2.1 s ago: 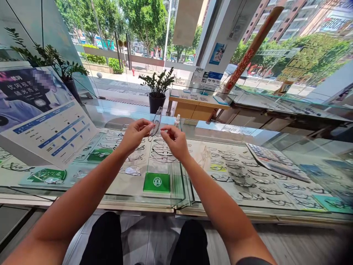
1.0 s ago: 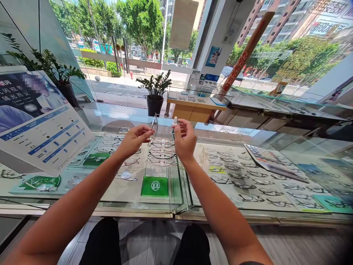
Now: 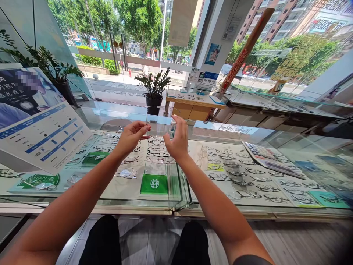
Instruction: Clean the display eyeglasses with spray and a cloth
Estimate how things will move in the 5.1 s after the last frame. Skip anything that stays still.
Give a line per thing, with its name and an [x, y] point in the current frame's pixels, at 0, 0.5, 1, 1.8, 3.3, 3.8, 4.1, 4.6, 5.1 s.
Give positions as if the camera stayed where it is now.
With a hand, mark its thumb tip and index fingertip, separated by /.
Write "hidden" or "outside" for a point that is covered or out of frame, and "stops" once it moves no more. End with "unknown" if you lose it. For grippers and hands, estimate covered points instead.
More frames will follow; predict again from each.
thin-rimmed eyeglasses with red temple tips: [147, 128] [153, 125] [167, 119] [173, 118] stops
eyeglasses with white tag: [124, 174] [124, 174] [124, 174] [115, 163] [131, 129] stops
left hand: [152, 127]/[148, 129] [155, 132]/[151, 134] [142, 143]/[142, 133] [125, 164]/[123, 159] [131, 132]/[130, 134] [127, 151]/[125, 147] [126, 156]/[124, 149] [128, 149]/[127, 143] [128, 146]/[129, 138]
right hand: [168, 134]/[170, 115] [150, 139]/[150, 132] [158, 132]/[154, 125] stops

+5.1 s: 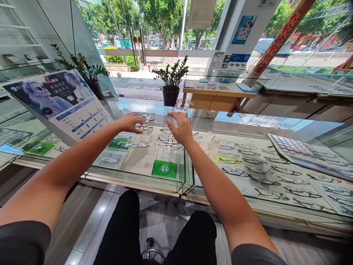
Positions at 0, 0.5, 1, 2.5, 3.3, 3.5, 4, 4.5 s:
thin-rimmed eyeglasses with red temple tips: [180, 107] [181, 107] [180, 107] [203, 100] [198, 100] [198, 100] [196, 101] [195, 101]
left hand: [142, 133]/[143, 127] [143, 132]/[140, 128] [136, 144]/[133, 143] [171, 133]/[172, 126] [166, 125]/[166, 121] [166, 126]/[166, 123] [167, 122]/[166, 123] [169, 120]/[168, 121]
right hand: [167, 119]/[166, 114] [167, 119]/[166, 115] [167, 119]/[166, 115] [185, 108]/[184, 106] stops

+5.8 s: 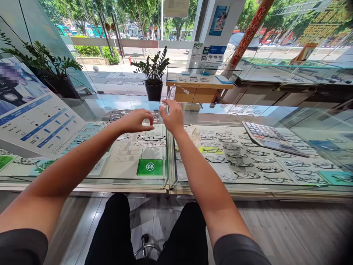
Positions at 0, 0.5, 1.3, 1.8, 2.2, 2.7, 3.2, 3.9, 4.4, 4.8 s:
thin-rimmed eyeglasses with red temple tips: [171, 94] [172, 94] [158, 100] [195, 91] [197, 90] [183, 91] [134, 116] stops
small spray bottle: [166, 108] [166, 108] [166, 108] [166, 108] [166, 104] [137, 111] [125, 115] [130, 119] stops
dark-framed eyeglasses: [150, 142] [151, 133] [147, 122] hidden hidden hidden hidden hidden hidden hidden
left hand: [153, 128]/[151, 127] [150, 136]/[148, 134] [140, 115]/[141, 116] [158, 111]/[158, 107] [173, 110]/[170, 105] [139, 106]/[139, 101] [120, 97]/[130, 121] [130, 104]/[135, 120] [131, 104]/[134, 122] [129, 102]/[134, 121]
right hand: [160, 104]/[160, 102] [160, 105]/[160, 102] [151, 107]/[148, 111] [189, 93]/[181, 99] [190, 97]/[182, 101] [175, 100]/[169, 105] [144, 113]/[140, 121] [136, 114]/[135, 125] [135, 116]/[134, 127] [134, 116]/[134, 128]

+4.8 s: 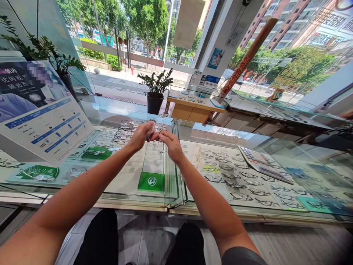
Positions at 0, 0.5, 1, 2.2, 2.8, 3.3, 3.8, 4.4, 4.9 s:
thin-rimmed eyeglasses with red temple tips: [157, 131] [173, 127] [179, 122] [198, 124] [198, 124] [194, 124] [191, 125] [189, 127] [183, 127]
small spray bottle: [149, 133] [158, 136] [159, 136] [159, 148] stops
beige cleaning cloth: [197, 158] hidden hidden [195, 162] [179, 152] [171, 169] [171, 171] [170, 148] [170, 145]
left hand: [155, 119]/[152, 136] [164, 132]/[155, 144] [166, 141]/[162, 142] [193, 171]/[194, 165] [173, 158]/[174, 160] [176, 164]/[170, 162] [174, 162]/[172, 163] [170, 133]/[169, 136] [172, 132]/[170, 135]
right hand: [159, 133]/[154, 143] [173, 124]/[166, 131] [183, 117]/[174, 126] [204, 116]/[199, 126] [204, 115]/[199, 126] [195, 118]/[198, 128] [196, 116]/[192, 130] [193, 122]/[192, 133] [187, 127]/[186, 135]

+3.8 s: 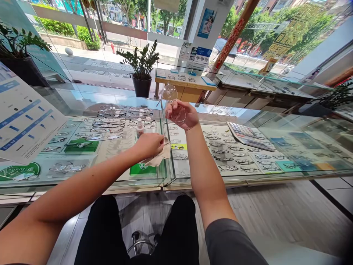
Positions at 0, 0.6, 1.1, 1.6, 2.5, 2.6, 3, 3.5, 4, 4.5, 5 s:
thin-rimmed eyeglasses with red temple tips: [174, 103] [172, 104] [164, 105] [163, 106] [169, 100] [168, 99] [171, 98] [163, 98] [154, 97] [151, 100] [148, 102]
beige cleaning cloth: [159, 154] [153, 130] [152, 127] [152, 128] [157, 128] [157, 127] [156, 125] [142, 109] [140, 103] [138, 108] [141, 106]
left hand: [161, 145]/[159, 146] [152, 114]/[151, 118] [152, 113]/[151, 116] [155, 113]/[152, 116] [161, 117]/[156, 120] [161, 118]/[156, 121] [157, 112]/[152, 116] [140, 94]/[136, 100] [146, 99]/[141, 102] [147, 98]/[131, 91] [147, 98]/[149, 103]
right hand: [177, 91]/[175, 108] [175, 99]/[175, 111] [168, 104]/[168, 114] [164, 110]/[163, 118] [168, 97]/[164, 105] [166, 97]/[162, 105] [169, 93]/[165, 101] [165, 99]/[164, 110] [154, 102]/[152, 112] [146, 110]/[145, 121] [148, 111]/[148, 122]

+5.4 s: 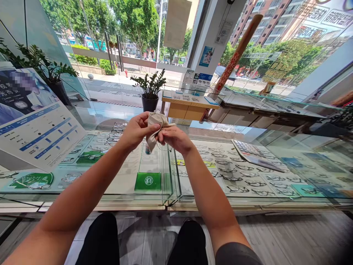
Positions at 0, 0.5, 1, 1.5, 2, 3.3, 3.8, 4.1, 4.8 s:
thin-rimmed eyeglasses with red temple tips: [161, 125] [159, 126] [158, 126] [127, 124] [139, 125] [147, 129] [147, 132] [147, 132] [150, 130]
small spray bottle: [148, 148] [148, 148] [148, 148] [149, 144] [181, 128] [177, 130] stops
beige cleaning cloth: [156, 128] [153, 131] [153, 129] [123, 118] [137, 126] [141, 134] [143, 135] [141, 135] [145, 135]
left hand: [162, 127]/[159, 121] [161, 118]/[158, 123] [164, 127]/[159, 125] [115, 98]/[115, 101] [134, 110]/[133, 112] [151, 126]/[149, 125] [153, 131]/[150, 127] [154, 130]/[149, 128] [145, 120]/[148, 128]
right hand: [162, 131]/[160, 141] [162, 130]/[162, 140] [159, 133]/[157, 142] [148, 146]/[148, 132] [178, 129]/[181, 130] [148, 132]/[152, 136] [150, 132]/[151, 135] [150, 134]/[149, 136] [151, 131]/[152, 136]

